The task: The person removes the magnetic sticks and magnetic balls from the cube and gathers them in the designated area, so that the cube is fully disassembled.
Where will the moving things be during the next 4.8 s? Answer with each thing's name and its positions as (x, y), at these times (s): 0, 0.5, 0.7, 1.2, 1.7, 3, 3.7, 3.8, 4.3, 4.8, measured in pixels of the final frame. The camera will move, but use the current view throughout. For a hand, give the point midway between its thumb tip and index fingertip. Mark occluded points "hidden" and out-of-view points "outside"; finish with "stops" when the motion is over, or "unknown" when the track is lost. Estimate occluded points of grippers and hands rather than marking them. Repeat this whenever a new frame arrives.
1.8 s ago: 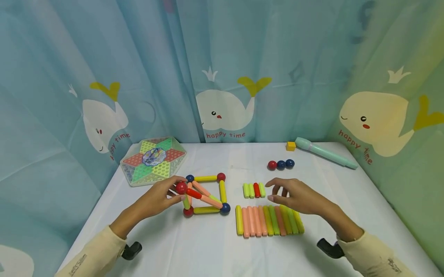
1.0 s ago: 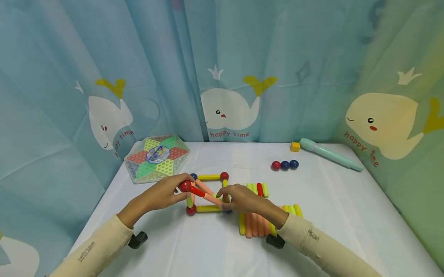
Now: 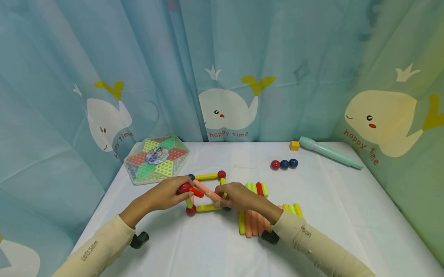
long pink magnetic stick: (214, 198) (221, 195) (220, 190) (242, 179) (297, 198) (308, 218) stops
right hand: (224, 204) (229, 202) (228, 197) (247, 185) (300, 194) (311, 209) (258, 192) (249, 192) (207, 191) (211, 195)

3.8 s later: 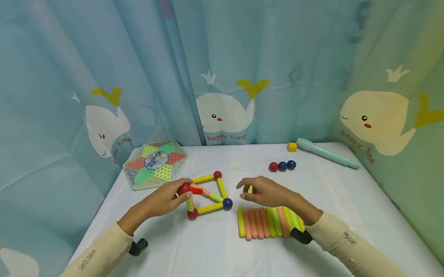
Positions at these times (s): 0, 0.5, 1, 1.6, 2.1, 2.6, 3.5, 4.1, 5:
short red magnetic stick: (196, 191) (196, 192) (199, 194) (233, 187) (266, 189) (283, 193) (269, 191) stops
left hand: (202, 190) (200, 190) (198, 188) (199, 190) (199, 191) (199, 191) (199, 192) (200, 205) (205, 207)
right hand: (248, 194) (206, 194) (210, 198) (242, 193) (272, 188) (288, 193) (274, 192) (276, 182) (196, 190)

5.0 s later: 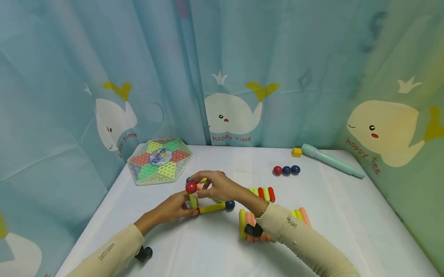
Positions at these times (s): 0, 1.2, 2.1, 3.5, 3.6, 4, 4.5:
red magnetic ball: (191, 187) (195, 183) (307, 171) stops
right hand: (200, 188) (204, 185) (312, 173) (316, 173) unknown

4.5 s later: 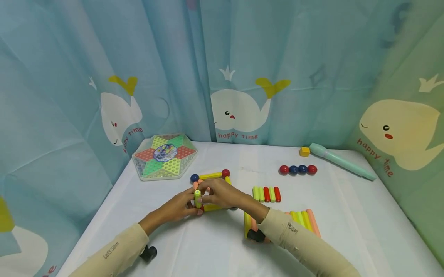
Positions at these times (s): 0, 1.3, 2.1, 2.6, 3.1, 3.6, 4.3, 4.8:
long light green magnetic stick: (198, 199) (271, 194) (325, 221) (323, 224) stops
left hand: (211, 210) (212, 212) (212, 212) (212, 211) (209, 212) (203, 207) (205, 178) (208, 178)
right hand: (206, 200) (274, 187) (327, 215) (324, 216) (326, 215) (328, 213) (281, 188) (245, 177)

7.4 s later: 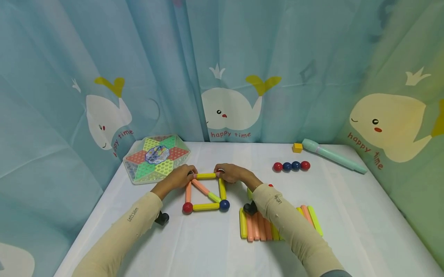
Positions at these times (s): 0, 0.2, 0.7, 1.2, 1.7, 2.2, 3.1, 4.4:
red magnetic ball: (219, 174) (219, 174) (221, 173) (226, 170) (270, 160) (318, 165) (315, 167) (315, 167)
right hand: (225, 175) (225, 175) (226, 177) (231, 173) (275, 162) (324, 166) (322, 168) (318, 171)

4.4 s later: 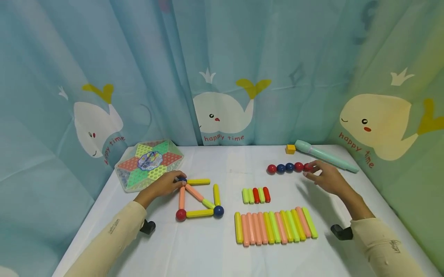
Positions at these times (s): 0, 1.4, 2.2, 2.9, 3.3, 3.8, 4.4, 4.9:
long yellow magnetic stick: (216, 195) (216, 194) (220, 180) (295, 186) (324, 210) (317, 222) (318, 225) (314, 226)
right hand: (311, 172) (225, 200) (231, 189) (302, 190) (327, 205) (320, 215) (320, 219) (317, 221)

